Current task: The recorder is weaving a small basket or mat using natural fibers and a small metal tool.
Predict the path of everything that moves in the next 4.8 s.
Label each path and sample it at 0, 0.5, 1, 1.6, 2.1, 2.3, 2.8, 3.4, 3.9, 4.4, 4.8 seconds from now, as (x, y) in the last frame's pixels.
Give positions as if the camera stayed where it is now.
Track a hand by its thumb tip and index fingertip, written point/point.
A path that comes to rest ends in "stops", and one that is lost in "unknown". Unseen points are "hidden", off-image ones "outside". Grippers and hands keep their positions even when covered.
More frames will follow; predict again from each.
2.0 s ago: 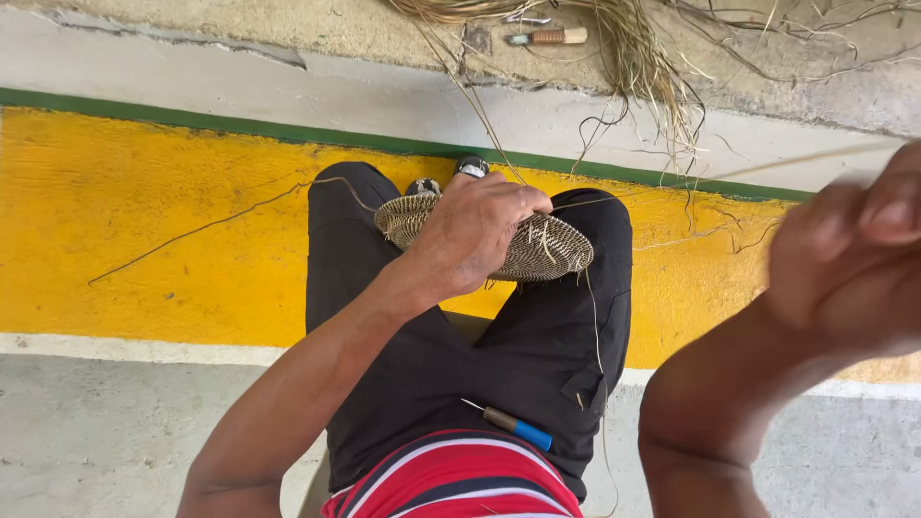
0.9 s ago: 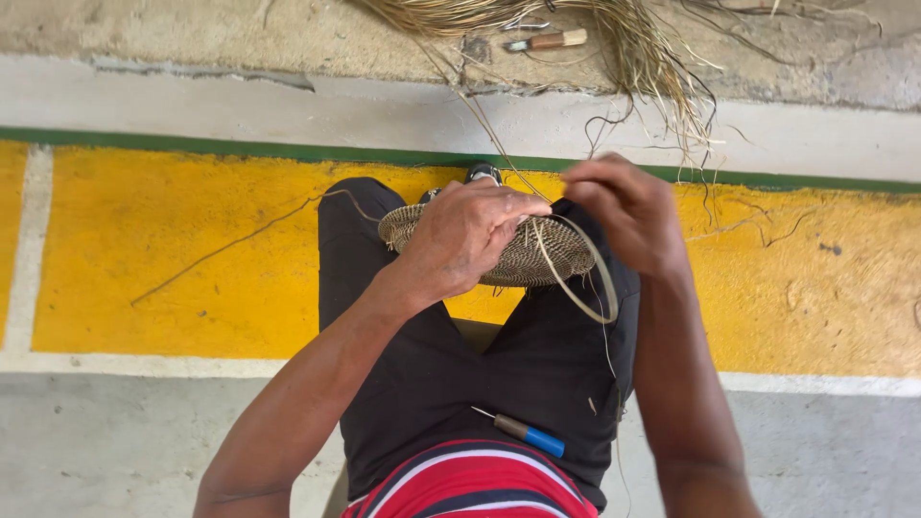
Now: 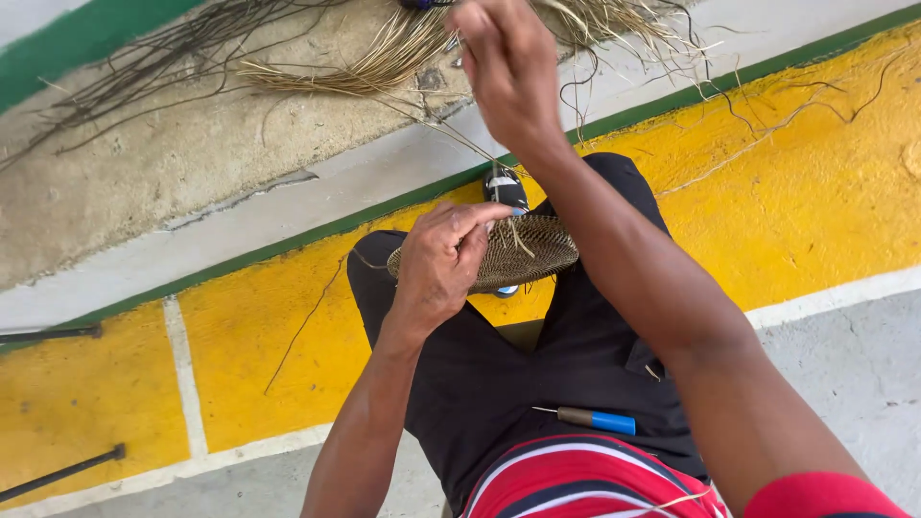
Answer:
pale fiber weaving strand: (495, 170) (504, 166) (546, 148) (568, 140) (576, 184) (561, 184) (541, 303) (506, 232) (473, 156) (511, 120) (518, 127)
left hand: (489, 226)/(507, 210) (474, 218)/(487, 203) (472, 229)/(489, 202) (480, 229)/(494, 207) (476, 236)/(493, 208) (477, 236)/(492, 212) (482, 253)/(502, 221) (479, 230)/(499, 207) (465, 215)/(460, 178) (463, 227)/(483, 200) (465, 230)/(487, 201)
right hand: (469, 10)/(456, 27) outside (514, 240)/(511, 227) (508, 231)/(515, 219) (503, 240)/(501, 223) (496, 240)/(509, 220) (505, 225)/(489, 221) (479, 189)/(480, 189) outside/(463, 26) (514, 217)/(519, 200) (510, 213)/(516, 202)

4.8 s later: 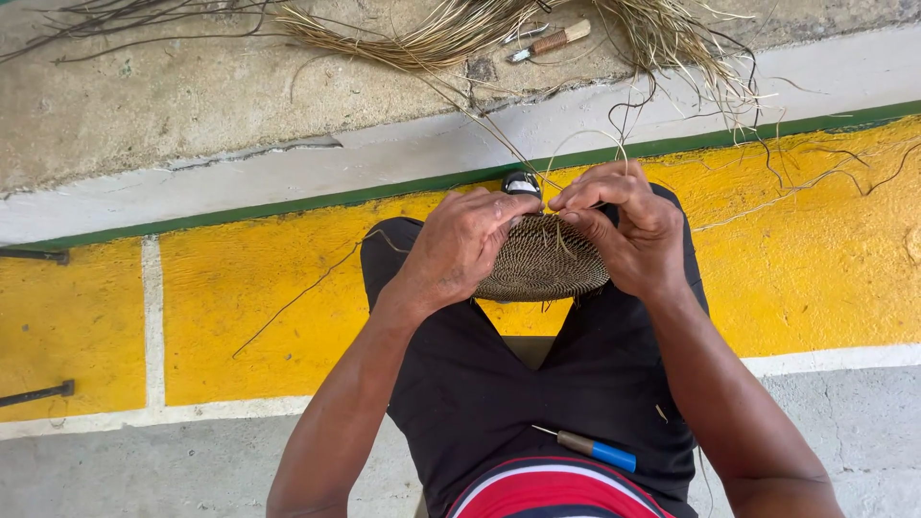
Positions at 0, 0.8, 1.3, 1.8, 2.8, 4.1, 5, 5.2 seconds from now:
round woven fiber mat: (518, 259) (527, 258) (537, 256) (525, 250) (519, 257) (507, 288) (504, 285) (522, 286)
pale fiber weaving strand: (590, 132) (539, 234) (537, 150) (557, 139) (614, 166) (604, 366) (592, 367) (549, 239)
left hand: (508, 227)/(538, 202) (515, 234)/(543, 213) (521, 228)/(548, 209) (512, 203)/(524, 192) (512, 220)/(533, 195) (529, 322)/(522, 304) (528, 312)/(524, 298) (529, 278)/(523, 267)
right hand: (561, 218)/(572, 208) (545, 183)/(536, 176) (539, 93)/(570, 131) (661, 101)/(618, 59) (574, 207)/(587, 201) (563, 322)/(570, 305) (549, 300)/(538, 288) (600, 196)/(603, 175)

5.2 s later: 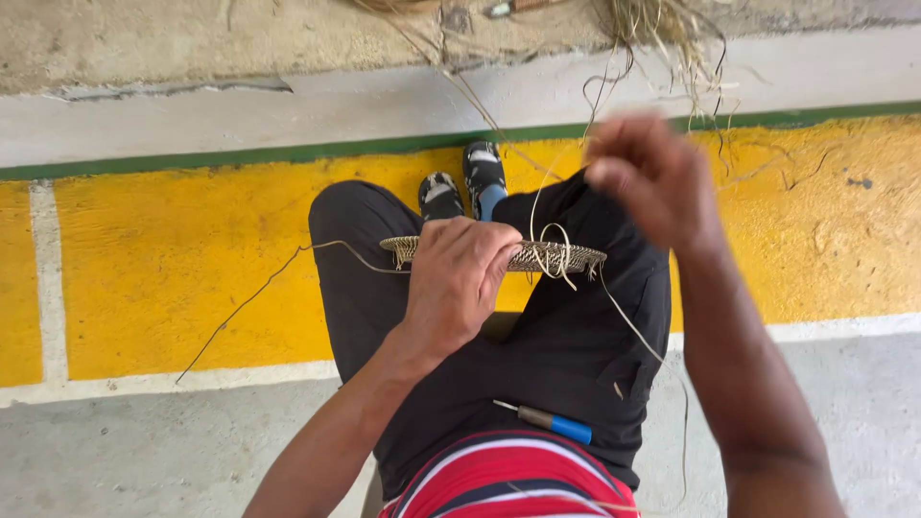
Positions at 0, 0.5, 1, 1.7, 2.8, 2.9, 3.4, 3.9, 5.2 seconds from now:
round woven fiber mat: (511, 258) (513, 248) (513, 244) (509, 237) (508, 241) (510, 243) (511, 239) (520, 235) (506, 233)
pale fiber weaving strand: (537, 209) (569, 215) (561, 248) (576, 195) (599, 188) (585, 246) (551, 155) (550, 134) (576, 102)
left hand: (518, 250)/(515, 238) (519, 227)/(530, 219) (524, 221)/(551, 201) (514, 207)/(543, 187) (515, 208)/(539, 182) (513, 213)/(539, 189) (521, 208)/(547, 196) (527, 198)/(549, 187) (513, 187)/(538, 164)
right hand: (595, 167)/(601, 145) (563, 195)/(562, 209) (548, 167)/(548, 171) (752, 243)/(715, 199) (537, 211)/(545, 201) (559, 214)/(556, 195) (559, 155)/(548, 148) (580, 15)/(595, 64) (548, 189)/(558, 178)

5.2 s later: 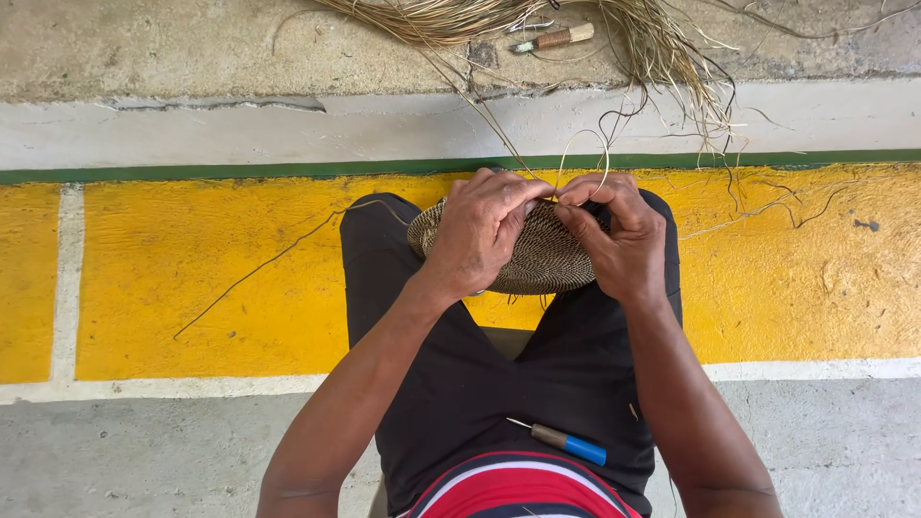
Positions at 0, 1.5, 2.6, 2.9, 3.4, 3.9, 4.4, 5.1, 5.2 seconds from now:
round woven fiber mat: (518, 250) (542, 257) (541, 257) (540, 258) (532, 260) (529, 264) stops
awl with blue handle: (561, 440) (561, 351) (543, 356) (555, 322) (564, 324) (558, 324) (551, 318) stops
pale fiber weaving strand: (587, 132) (603, 147) stops
left hand: (526, 208)/(549, 188) (542, 247)/(541, 233) (541, 251)/(537, 234) (537, 255)/(531, 243) (535, 264)/(530, 252) (531, 263)/(525, 248) (525, 259)/(517, 242) (522, 253)/(516, 230) (524, 262)/(519, 241)
right hand: (558, 211)/(567, 201) (558, 357)/(550, 321) (549, 335)/(523, 323) (559, 299)/(533, 281) (569, 304)/(551, 280) (562, 305)/(544, 270) (557, 300)/(538, 264) stops

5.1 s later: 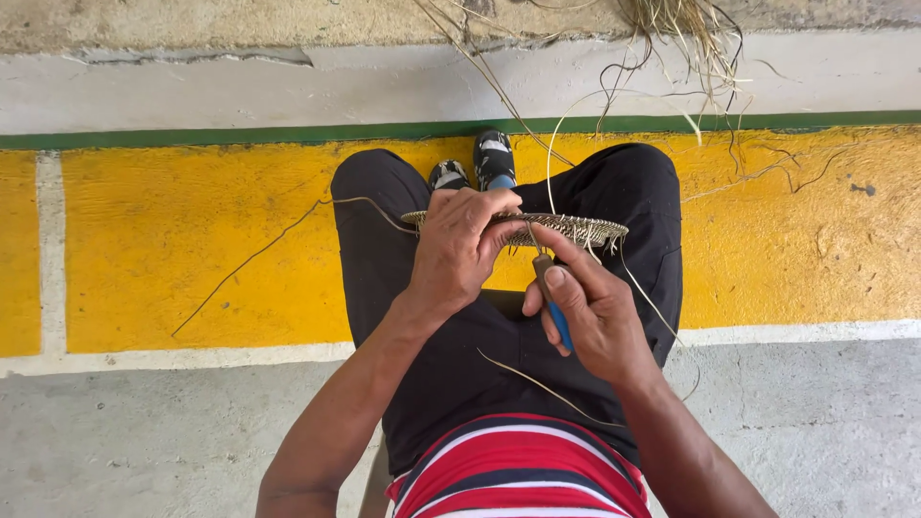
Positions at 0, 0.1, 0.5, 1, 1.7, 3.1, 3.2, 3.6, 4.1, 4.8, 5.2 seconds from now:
round woven fiber mat: (521, 227) (523, 229) (525, 222) (524, 246) (506, 249) (530, 221) (529, 221) (528, 222) (535, 220) (536, 210) (529, 205)
awl with blue handle: (551, 291) (550, 288) (560, 298) (528, 395) stops
pale fiber weaving strand: (604, 92) (604, 92) (604, 92) (604, 92) (604, 92) (637, 152) (647, 157) (638, 141) (567, 255) (517, 125) (512, 87)
left hand: (521, 223)/(516, 197) (524, 231)/(519, 210) (527, 223)/(521, 207) (523, 255)/(515, 240) (519, 286)/(516, 283) (536, 205)/(558, 173) (535, 205)/(559, 171) (541, 205)/(560, 171) (537, 206)/(566, 184) (525, 181)/(543, 163) (521, 170)/(537, 148)
right hand: (556, 273)/(539, 232) (554, 272)/(539, 238) (562, 272)/(537, 241) (577, 362)/(579, 344) (552, 286)/(562, 274) (578, 220)/(588, 211) (574, 213)/(588, 210) (574, 200)/(594, 192) (580, 164)/(572, 148) (507, 61)/(536, 95) outside

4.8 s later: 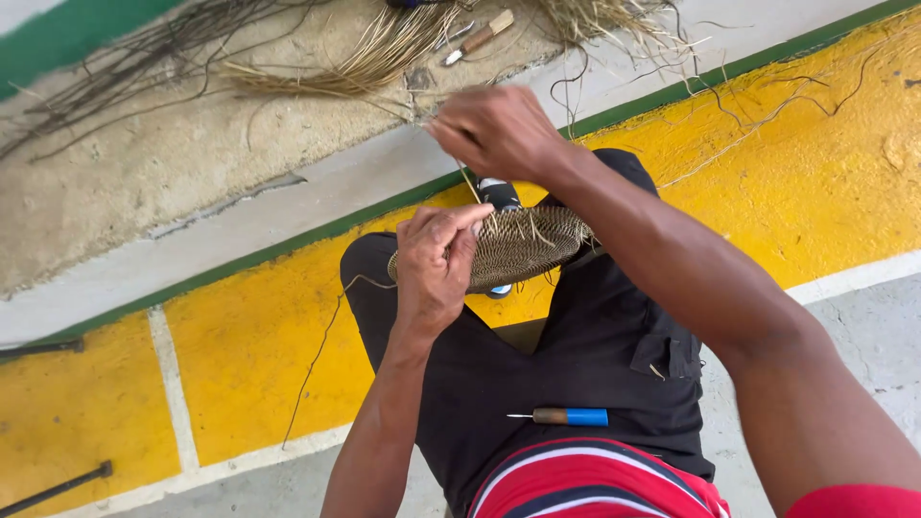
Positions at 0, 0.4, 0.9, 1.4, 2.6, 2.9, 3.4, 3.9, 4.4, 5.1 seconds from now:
round woven fiber mat: (497, 249) (487, 247) (485, 258) (482, 258) (490, 250) (476, 269) (479, 289) (485, 288) (475, 284) (463, 295)
pale fiber weaving strand: (466, 176) (446, 149) (500, 164) (506, 183) (459, 184) (468, 196) stops
left hand: (478, 227)/(487, 206) (471, 218)/(477, 196) (474, 228)/(478, 204) (477, 228)/(479, 204) (476, 233)/(482, 219) (449, 273)/(430, 245) (474, 313)/(446, 288) (458, 326)/(446, 311) (442, 308)/(435, 298) (449, 284)/(441, 267)
right hand: (441, 126)/(478, 144) (374, 49)/(413, 72) (509, 227)/(506, 201) (505, 224)/(503, 219) (426, 114)/(450, 125) (497, 217)/(494, 208) (547, 282)/(537, 275) (535, 275)/(519, 265) (528, 285)/(507, 268) (522, 278)/(487, 271)

